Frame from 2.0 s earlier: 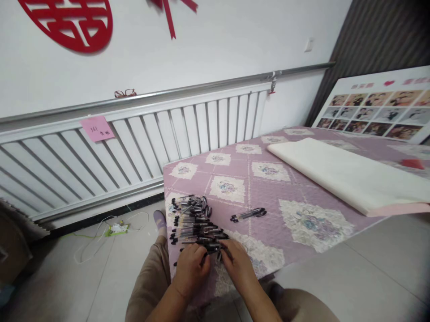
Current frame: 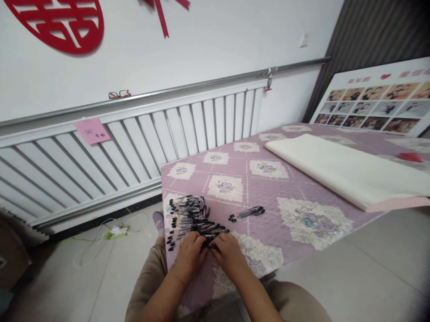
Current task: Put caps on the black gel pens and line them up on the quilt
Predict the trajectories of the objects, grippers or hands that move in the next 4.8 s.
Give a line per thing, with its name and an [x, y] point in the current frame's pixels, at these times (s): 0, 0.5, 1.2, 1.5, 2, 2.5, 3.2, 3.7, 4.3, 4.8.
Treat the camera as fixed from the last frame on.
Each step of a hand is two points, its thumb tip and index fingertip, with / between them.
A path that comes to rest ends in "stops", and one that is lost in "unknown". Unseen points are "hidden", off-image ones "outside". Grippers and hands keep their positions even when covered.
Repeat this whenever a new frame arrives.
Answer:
black gel pen: [248, 215] [248, 215] [248, 215] [248, 215] [245, 215] [245, 229] [241, 230] [239, 234] [208, 259] [205, 262]
left hand: [204, 247]/[206, 241] [204, 244]/[204, 236] [192, 245]/[181, 222] [196, 243]/[187, 220] [192, 238]/[184, 221] [194, 243]/[194, 228] [213, 247]/[214, 249] [197, 253]/[202, 242] [203, 260]/[209, 258] [205, 263]/[208, 262]
right hand: [214, 247]/[213, 247] [221, 234]/[221, 236] [210, 233]/[209, 220] [206, 234]/[204, 220] [249, 218]/[253, 210] [257, 231]/[257, 225] [248, 235]/[249, 232] [243, 238]/[242, 235] [215, 264]/[212, 258] [214, 264]/[213, 262]

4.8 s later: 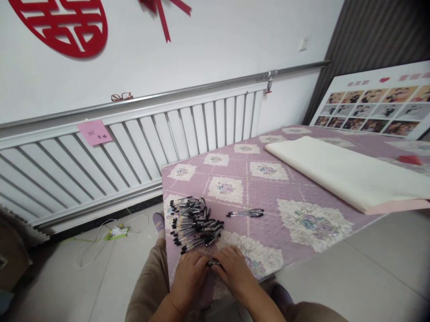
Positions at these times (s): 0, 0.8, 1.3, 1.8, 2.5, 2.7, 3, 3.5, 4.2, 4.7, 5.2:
pen cap: hidden [221, 262] hidden hidden [221, 263] [223, 262] [226, 260] [231, 257] [230, 240] stops
right hand: [214, 265]/[213, 263] [216, 266]/[215, 257] [219, 265]/[217, 265] [216, 263]/[215, 265] [218, 268]/[216, 263] [216, 260]/[217, 271] [218, 261]/[221, 274] [232, 261]/[230, 260] [230, 244]/[228, 240] [217, 254]/[219, 260] [216, 258]/[216, 258]

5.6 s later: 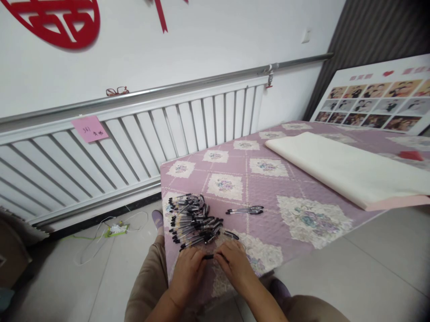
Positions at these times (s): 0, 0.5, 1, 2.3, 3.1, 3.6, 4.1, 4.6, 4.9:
black gel pen: [205, 257] [205, 257] [205, 257] [205, 257] [200, 255] [197, 252] [195, 248] [195, 248] hidden
pen cap: [230, 234] [230, 234] [230, 234] [230, 234] [230, 234] [230, 234] [225, 242] [218, 243] [220, 242]
left hand: [203, 260]/[206, 257] [203, 260]/[206, 257] [203, 260]/[207, 256] [203, 260]/[207, 257] [200, 257]/[203, 252] [197, 254]/[202, 249] [191, 252]/[199, 245] [198, 254]/[203, 253] [199, 254]/[204, 253]
right hand: [215, 254]/[217, 257] [214, 256]/[216, 258] [215, 258]/[215, 250] [215, 253]/[218, 258] [224, 252]/[220, 250] [235, 241]/[231, 230] [231, 245]/[225, 243] [224, 243]/[220, 240] [242, 223]/[244, 212]

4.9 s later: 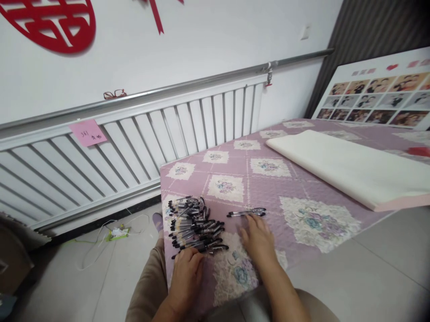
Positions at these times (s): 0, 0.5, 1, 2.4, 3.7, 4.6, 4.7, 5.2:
black gel pen: [246, 215] [244, 219] [239, 222] [210, 267] [204, 264] stops
left hand: [199, 260]/[204, 259] [199, 259]/[205, 258] [200, 261]/[205, 257] [206, 268]/[208, 268] [205, 266]/[208, 260] [206, 266]/[209, 263] stops
right hand: [243, 226]/[245, 215] [250, 222]/[254, 215] [248, 228]/[246, 225] [218, 264]/[215, 265] [216, 256]/[220, 263] [218, 259]/[220, 262] stops

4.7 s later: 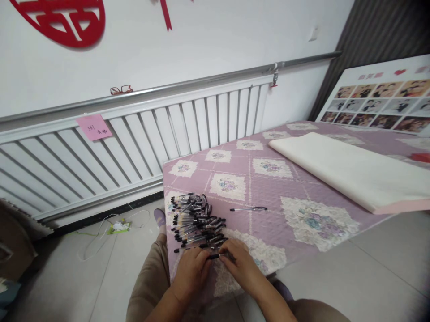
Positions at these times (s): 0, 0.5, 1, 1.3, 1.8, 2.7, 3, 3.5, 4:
black gel pen: [207, 258] [207, 258] [207, 257] [206, 257] [207, 257] [198, 251] [195, 253] [198, 248] hidden
left hand: [207, 260]/[211, 256] [208, 260]/[212, 257] [208, 259]/[211, 257] [208, 259]/[212, 255] [208, 259]/[211, 256] [196, 254]/[199, 252] [194, 254]/[197, 251] [196, 253]/[200, 245] [200, 254]/[204, 253]
right hand: [220, 255]/[220, 253] [219, 254]/[220, 256] [220, 254]/[220, 256] [218, 254]/[219, 252] [220, 257]/[219, 249] [219, 251]/[214, 244] [228, 250]/[224, 239] [227, 238]/[226, 229] [251, 212]/[254, 203]

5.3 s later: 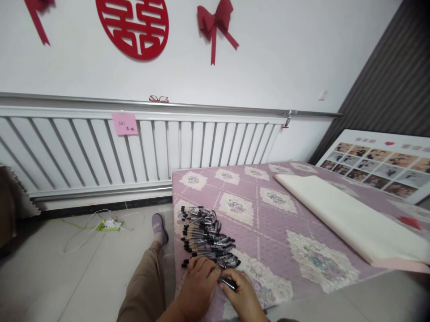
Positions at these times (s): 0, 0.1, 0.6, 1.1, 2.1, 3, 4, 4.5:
black gel pen: [218, 278] [216, 276] [209, 268] [213, 269] stops
left hand: [216, 279]/[221, 273] [216, 279]/[218, 276] [210, 271]/[211, 269] [212, 275]/[213, 274] [210, 274]/[212, 273] [211, 275]/[212, 275] stops
right hand: [223, 282]/[219, 279] [220, 281]/[217, 278] [220, 262]/[218, 266] [220, 266]/[220, 262] [223, 264]/[222, 259] [223, 264]/[223, 268] [227, 263]/[226, 263] [226, 266]/[226, 261]

